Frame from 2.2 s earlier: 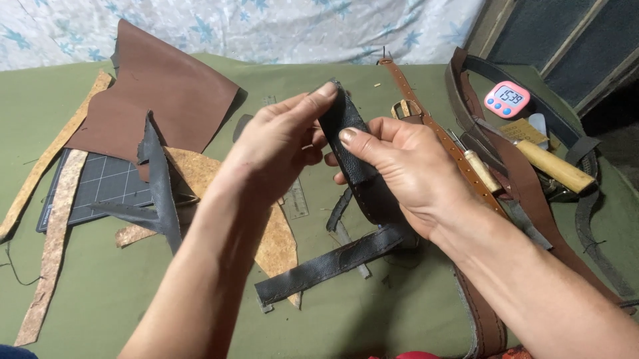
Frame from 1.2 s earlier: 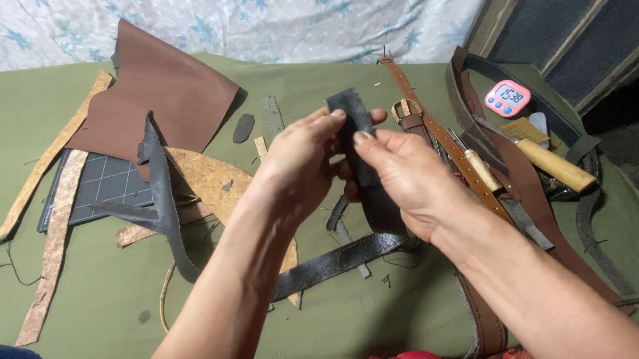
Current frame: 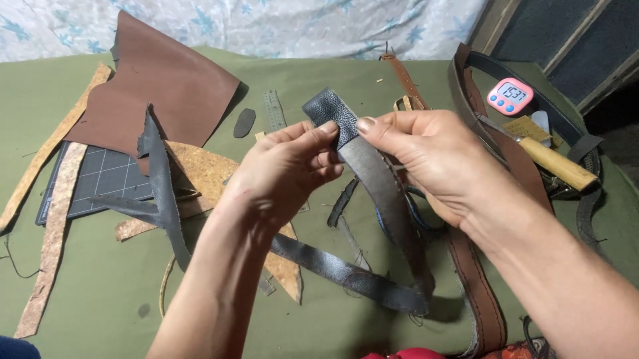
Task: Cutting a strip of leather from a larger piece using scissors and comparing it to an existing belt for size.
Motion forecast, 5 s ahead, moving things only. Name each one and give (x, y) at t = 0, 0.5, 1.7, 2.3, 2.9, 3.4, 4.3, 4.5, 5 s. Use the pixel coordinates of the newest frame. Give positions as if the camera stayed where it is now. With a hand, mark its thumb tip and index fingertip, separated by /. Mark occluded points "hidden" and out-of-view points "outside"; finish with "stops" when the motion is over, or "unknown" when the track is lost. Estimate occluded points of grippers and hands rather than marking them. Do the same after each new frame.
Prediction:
short folded black leather piece: (335, 122) (337, 121) (337, 112) (348, 114) (347, 112) (347, 110) (344, 120) (346, 120) (350, 125)
long black stitched leather strap: (417, 274) (398, 293) (386, 290) (379, 298) stops
left hand: (335, 125)/(332, 137) (324, 120)/(333, 120) (325, 131)/(321, 118) (335, 133)/(326, 117) (336, 129)/(327, 113) (337, 124)/(329, 110) (330, 126)/(329, 113) stops
right hand: (359, 126)/(355, 137) (357, 126)/(356, 134) (362, 127)/(363, 125) (362, 88)/(347, 75) (363, 93)/(354, 94) (365, 103)/(355, 99) (348, 133)/(347, 120) (350, 134)/(349, 120) (354, 136)/(352, 124)

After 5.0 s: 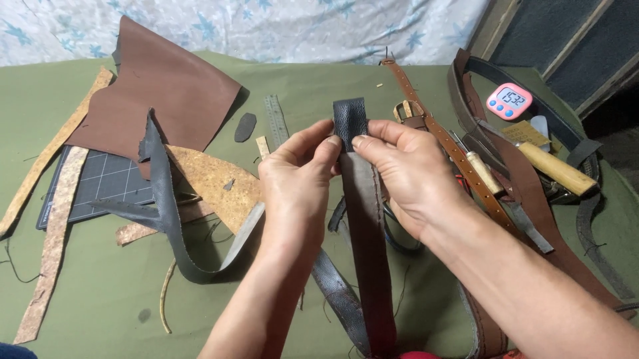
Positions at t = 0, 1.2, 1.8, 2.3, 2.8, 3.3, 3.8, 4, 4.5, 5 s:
short folded black leather piece: (351, 130) (366, 119) (362, 116) (356, 122) (352, 125) (330, 114) (321, 118) (327, 121) (339, 128) (336, 125)
long black stitched leather strap: (376, 299) (318, 302) (318, 302) (319, 303) (335, 301) (359, 299) (383, 291) (386, 291) stops
left hand: (337, 138)/(334, 120) (342, 139)/(354, 141) (339, 145)/(345, 144) (329, 127)/(336, 142) (333, 143)/(336, 142) (314, 136)/(314, 135) (311, 140)/(310, 137) (317, 144)/(316, 142) (331, 150)/(332, 150) (326, 148)/(326, 146)
right hand: (355, 141)/(353, 129) (368, 112)/(362, 122) (364, 116)/(360, 120) (359, 117)/(357, 125) (355, 118)/(358, 124) (336, 149)/(349, 148) (338, 149)/(344, 139) (342, 135)/(339, 135) (351, 135)/(348, 128) (343, 137)/(347, 126)

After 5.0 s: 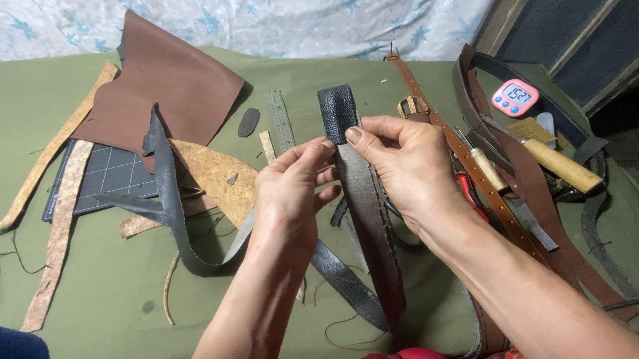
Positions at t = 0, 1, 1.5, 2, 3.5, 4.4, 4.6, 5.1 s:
short folded black leather piece: (339, 122) (362, 135) (333, 117) (326, 119) (302, 134) (328, 150) (351, 140) (397, 84)
long black stitched leather strap: (390, 289) (391, 297) (384, 291) (399, 272) (395, 279) stops
tan belt with punched holes: (469, 161) (469, 161) (469, 161) (469, 161) (469, 161) (495, 183) (521, 187) (509, 159)
left hand: (329, 144)/(329, 142) (347, 153)/(348, 152) (323, 140)/(321, 140) (319, 143)/(318, 144) (296, 139)/(293, 146) (320, 156)/(318, 159) (343, 144)/(341, 147) (389, 83)/(387, 91)
right hand: (346, 133)/(351, 122) (352, 125)/(364, 130) (349, 136)/(356, 136) (348, 137)/(353, 135) (391, 123)/(396, 122) (458, 120)/(471, 111) (466, 97)/(478, 86) (397, 183)/(413, 173)

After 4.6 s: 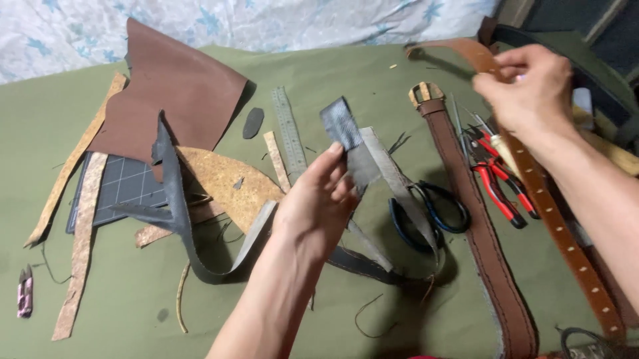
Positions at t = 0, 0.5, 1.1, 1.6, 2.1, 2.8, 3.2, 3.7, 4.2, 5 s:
short folded black leather piece: (348, 140) (401, 72) (482, 138) (378, 41) (387, 31) (368, 39) (360, 53) (374, 61) (373, 68) (368, 85)
tan belt with punched holes: (539, 187) (510, 185) (388, 311) (425, 251) (414, 254) (408, 259) (406, 272) (404, 273) (386, 289) hidden
left hand: (339, 145)/(338, 148) (391, 72)/(391, 80) (444, 153)/(441, 147) (343, 18)/(355, 32) (358, 24)/(358, 36) (344, 27)/(345, 43) (337, 45)/(342, 64) (355, 53)/(363, 77) (353, 60)/(349, 86) (341, 44)/(344, 52)
right hand: (481, 80)/(495, 65) (401, 183)/(420, 170) outside outside outside outside (415, 0)/outside (396, 6)/(402, 10) (381, 44)/(402, 16) (371, 45)/(394, 50)

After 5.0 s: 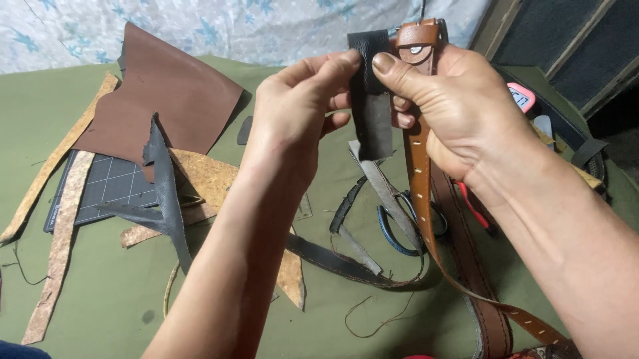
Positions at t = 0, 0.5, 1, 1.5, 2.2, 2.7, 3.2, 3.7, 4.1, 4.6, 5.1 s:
short folded black leather piece: (371, 95) (366, 77) (372, 76) (370, 83) (358, 91) (362, 92) (362, 94) (362, 97) (363, 100) (364, 108) (355, 110)
left hand: (352, 57)/(352, 65) (340, 32)/(343, 59) (345, 42)/(353, 52) (345, 41)/(349, 67) (337, 41)/(327, 66) (336, 49)/(334, 40) (339, 50)/(337, 44) (342, 52)/(339, 48) (336, 54)/(344, 63) (347, 51)/(353, 73) (346, 45)/(344, 71)
right hand: (376, 60)/(395, 66) (374, 70)/(380, 41) (405, 41)/(374, 43) (402, 37)/(362, 48) (396, 44)/(365, 55) (390, 47)/(356, 53) (392, 50)/(353, 56) (394, 51)/(362, 58) (392, 56)/(356, 59) (369, 83)/(374, 86) (393, 52)/(351, 56)

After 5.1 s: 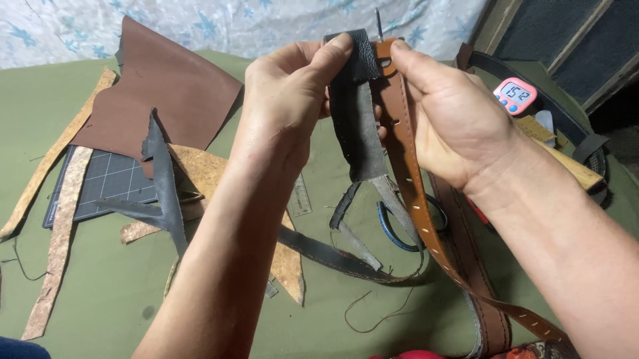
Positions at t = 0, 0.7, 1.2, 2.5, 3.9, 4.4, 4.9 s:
left hand: (345, 37)/(343, 63) (343, 46)/(340, 68) (342, 51)/(343, 69) (340, 62)/(331, 72) (348, 59)/(339, 70) (347, 56)/(333, 69) (344, 55)/(339, 60)
right hand: (393, 44)/(350, 48) (387, 49)/(351, 56) (387, 48)/(361, 60) (387, 52)/(355, 57) (377, 55)/(355, 69) (384, 56)/(372, 60) (377, 51)/(376, 63)

